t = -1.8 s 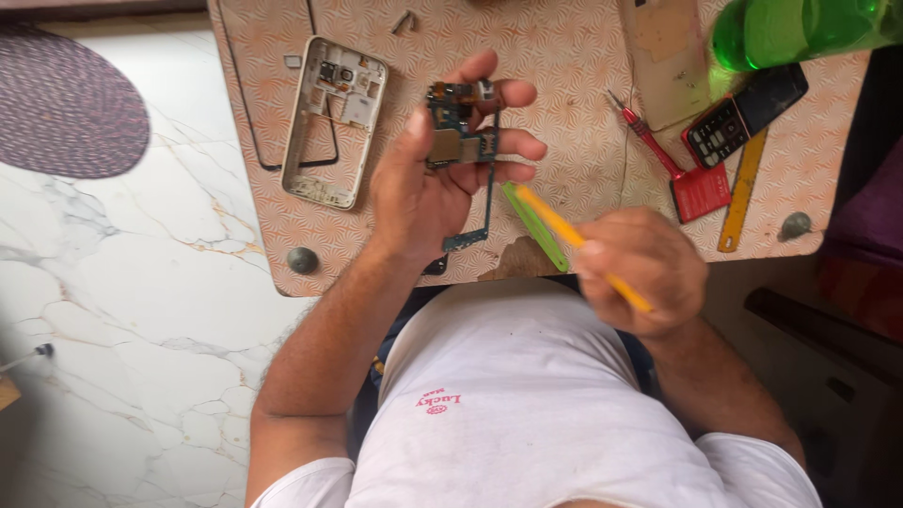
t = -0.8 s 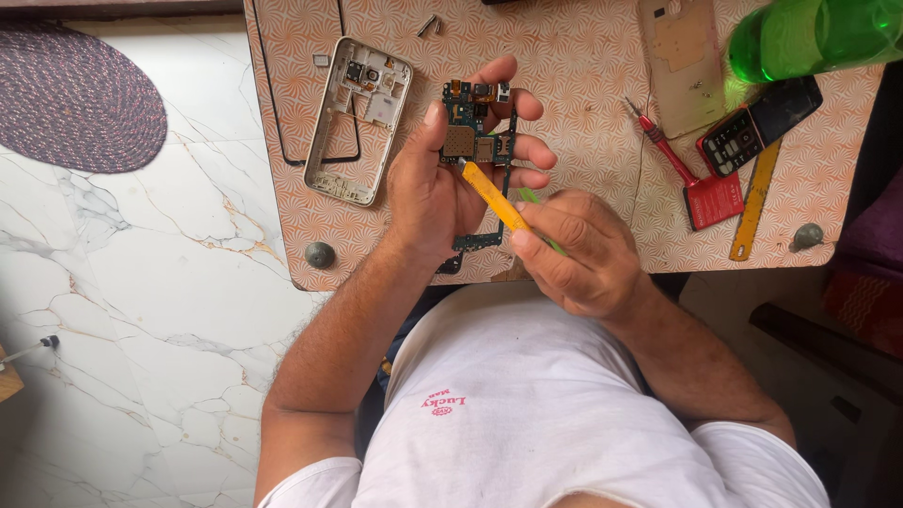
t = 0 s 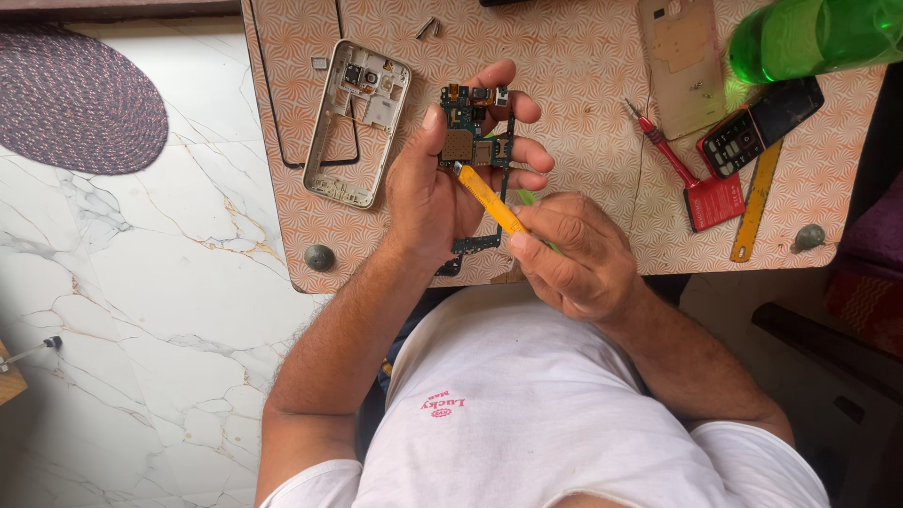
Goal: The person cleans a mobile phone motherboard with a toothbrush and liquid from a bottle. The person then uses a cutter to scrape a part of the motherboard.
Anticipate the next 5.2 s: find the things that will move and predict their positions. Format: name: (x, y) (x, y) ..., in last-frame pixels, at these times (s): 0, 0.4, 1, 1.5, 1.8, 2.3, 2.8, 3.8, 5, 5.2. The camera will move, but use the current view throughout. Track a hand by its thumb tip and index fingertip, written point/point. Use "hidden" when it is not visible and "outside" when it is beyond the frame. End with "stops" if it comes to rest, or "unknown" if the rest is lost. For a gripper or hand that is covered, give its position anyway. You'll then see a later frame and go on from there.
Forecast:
blue-green phone motherboard: (477, 140) (476, 140) (472, 138) (474, 136) (468, 129) (463, 128) (477, 125) (471, 133) (484, 164) (480, 158)
yellow cutter knife: (515, 227) (519, 225) (526, 207) (551, 87) (510, 87) (525, 81) (538, 87) (640, 92) (599, 195) (586, 180)
small square metal shield cover: (457, 144) (458, 144) (478, 136) (500, 128) hidden hidden hidden (548, 131) (541, 103) (541, 103)
left hand: (424, 106)/(503, 74) (424, 106)/(504, 74) (423, 107)/(505, 80) (427, 103)/(503, 79) (425, 109)/(492, 98) (420, 97)/(495, 80) (452, 119)/(500, 76) (420, 114)/(492, 71) (400, 108)/(535, 117) (397, 102)/(527, 105)
right hand: (506, 243)/(515, 238) (511, 237)/(520, 234) (519, 220)/(529, 215) (506, 139)/(531, 131) (484, 123)/(488, 129) (479, 122)/(497, 122) (485, 129)/(520, 139) (547, 133)/(602, 142) (593, 211)/(581, 197) (597, 203)/(581, 179)

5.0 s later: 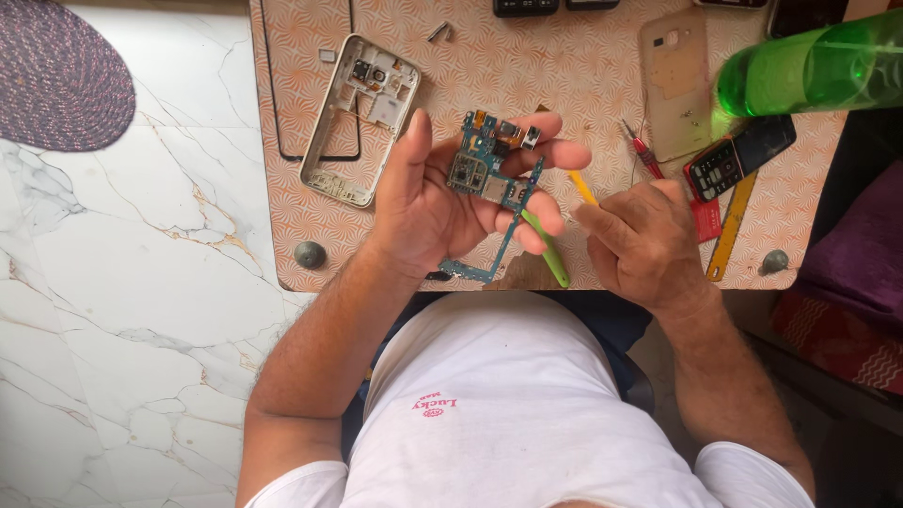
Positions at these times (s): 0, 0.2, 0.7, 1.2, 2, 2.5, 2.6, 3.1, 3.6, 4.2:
blue-green phone motherboard: (492, 169) (489, 163) (488, 154) (492, 160) (490, 155) (479, 155) (476, 154) (481, 160) (495, 157) (492, 157)
yellow cutter knife: (595, 209) (584, 194) (582, 179) stops
green spray bottle: (811, 71) (811, 71) (811, 71) (811, 71) (811, 71) (845, 70) (848, 119) (668, 283) (603, 243) (580, 232)
left hand: (415, 106)/(545, 128) (411, 101)/(538, 116) (415, 97)/(533, 107) (420, 102)/(536, 110) (421, 105)/(530, 112) (414, 102)/(520, 107) (411, 106)/(517, 104) (422, 106)/(525, 95) (435, 107)/(536, 100) (444, 111)/(537, 97)
right hand: (587, 225)/(578, 210) (590, 218)/(579, 192) (579, 232)/(597, 201) (592, 223)/(611, 217) (825, 119)/outside (855, 70)/outside (855, 131)/outside (759, 310)/(708, 109) (559, 258)/(608, 168) (542, 241)/(576, 167)

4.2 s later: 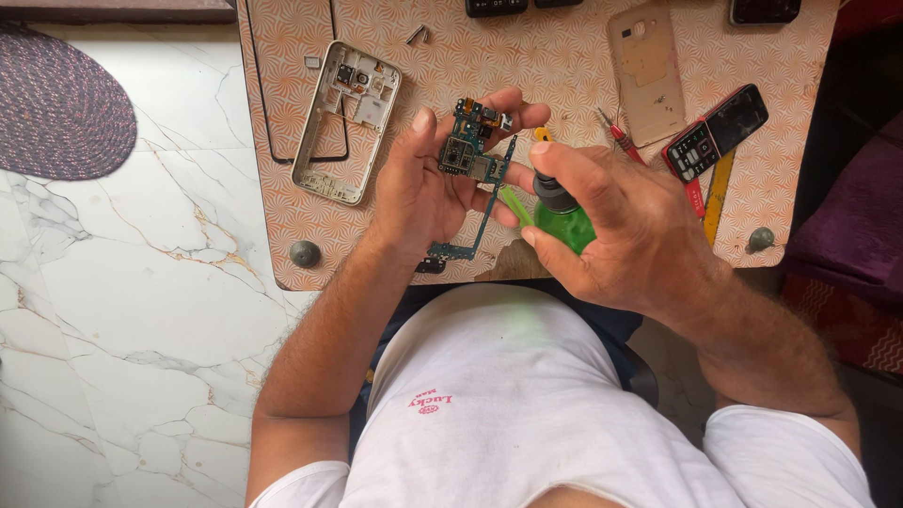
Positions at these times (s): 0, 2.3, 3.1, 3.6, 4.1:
blue-green phone motherboard: (476, 152) (465, 134) (468, 146) (480, 155) (481, 154)
green spray bottle: (563, 217) (839, 40) stops
green toothbrush: (519, 212) (519, 212) (590, 156) (534, 167) (528, 161)
left hand: (424, 110)/(515, 91) (403, 97)/(490, 70) (392, 96)/(503, 84) (411, 109)/(527, 100) (408, 109)/(524, 97)
right hand: (528, 229)/(549, 152) (698, 137)/(719, 131) (618, 183)/(629, 162) (565, 176)/(555, 157) (563, 175)/(549, 157)

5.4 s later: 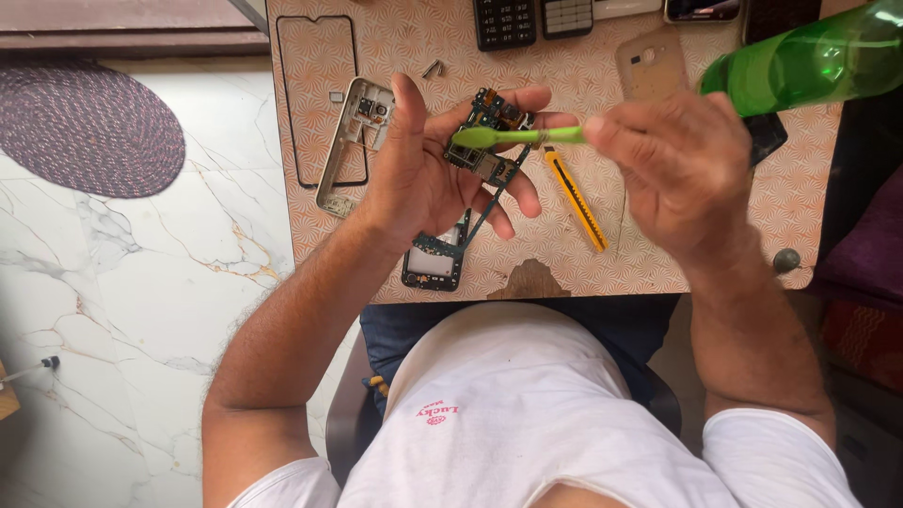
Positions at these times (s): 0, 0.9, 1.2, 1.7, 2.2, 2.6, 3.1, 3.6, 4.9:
blue-green phone motherboard: (485, 150) (475, 141) (483, 144) (479, 132) (479, 142) stops
green toothbrush: (550, 135) (525, 135) (522, 143) (528, 154) (554, 143) (558, 128) (562, 130) (558, 136) (574, 118)
left hand: (390, 75)/(536, 91) (371, 64)/(526, 87) (382, 63)/(529, 89) (367, 61)/(525, 80) (377, 80)/(532, 87) (383, 94)/(532, 90) (387, 96)/(531, 89) stops
right hand: (590, 143)/(581, 137) (586, 143)/(565, 138) (583, 152)/(568, 148) (588, 153)/(569, 153) (605, 147)/(591, 143) (615, 143)/(603, 132) (614, 149)/(604, 135) (610, 147)/(602, 135) (621, 140)/(611, 127)

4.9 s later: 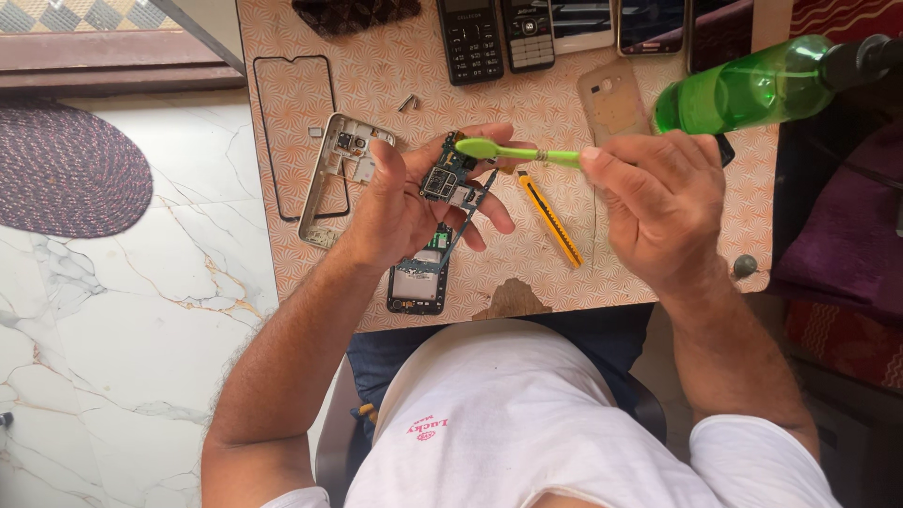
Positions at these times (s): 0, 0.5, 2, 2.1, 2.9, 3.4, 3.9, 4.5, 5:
blue-green phone motherboard: (460, 179) (459, 174) (456, 167) (451, 165) (466, 156) (459, 155) (460, 156) (464, 161) (454, 155)
green toothbrush: (546, 155) (530, 176) (500, 178) (508, 178) (512, 173) (507, 166) (515, 175) (510, 166) (518, 153)
left hand: (374, 146)/(503, 128) (366, 131)/(506, 124) (350, 109)/(498, 119) (343, 104)/(496, 114) (346, 106)/(500, 112) (353, 108)/(493, 99) (355, 116)/(493, 101) (360, 120)/(496, 107) (337, 108)/(486, 109)
right hand: (590, 171)/(580, 161) (579, 178)/(568, 170) (553, 184)/(545, 180) (552, 186)/(548, 181) (570, 165)/(548, 171) (548, 172)/(543, 167) (555, 181)/(555, 172) (555, 170)/(553, 160) (580, 177)/(571, 158)

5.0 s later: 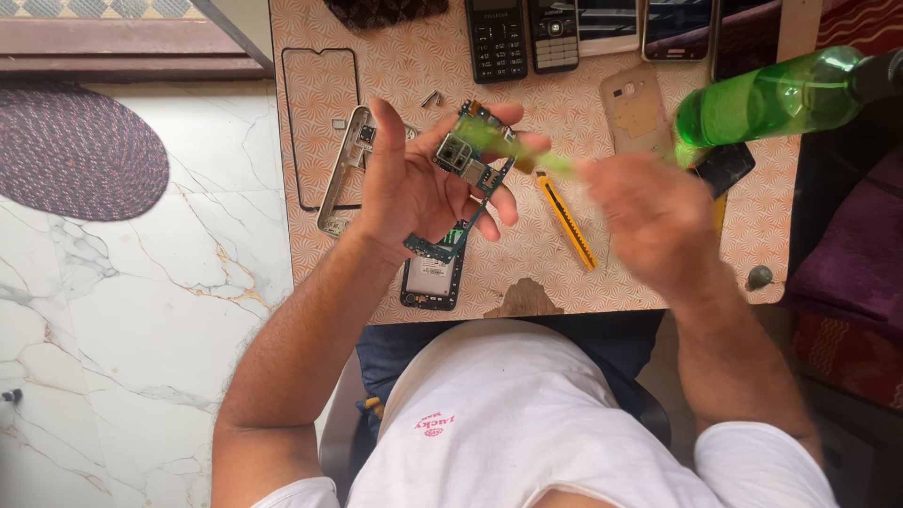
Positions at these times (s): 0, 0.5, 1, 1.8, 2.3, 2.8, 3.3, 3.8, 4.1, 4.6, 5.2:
green toothbrush: (536, 157) (525, 175) (518, 176) (524, 176) (524, 172) (540, 154) (520, 184) (542, 165) (522, 179) (538, 162) (517, 165)
left hand: (368, 101)/(508, 112) (361, 105)/(506, 103) (385, 110)/(515, 109) (399, 130)/(513, 113) (399, 130)/(510, 111) (404, 127)/(509, 113) (383, 110)/(509, 108) (381, 110)/(508, 107) (384, 99)/(518, 103) (405, 116)/(518, 116) (400, 105)/(514, 102)
right hand: (596, 183)/(588, 163) (578, 198)/(572, 181) (577, 184)/(568, 171) (593, 176)/(579, 171) (584, 184)/(572, 173) (586, 179)/(577, 174) (577, 192)/(566, 185) (586, 187)/(578, 169) (588, 178)/(580, 172) (583, 178)/(582, 166) (569, 182)/(566, 167)

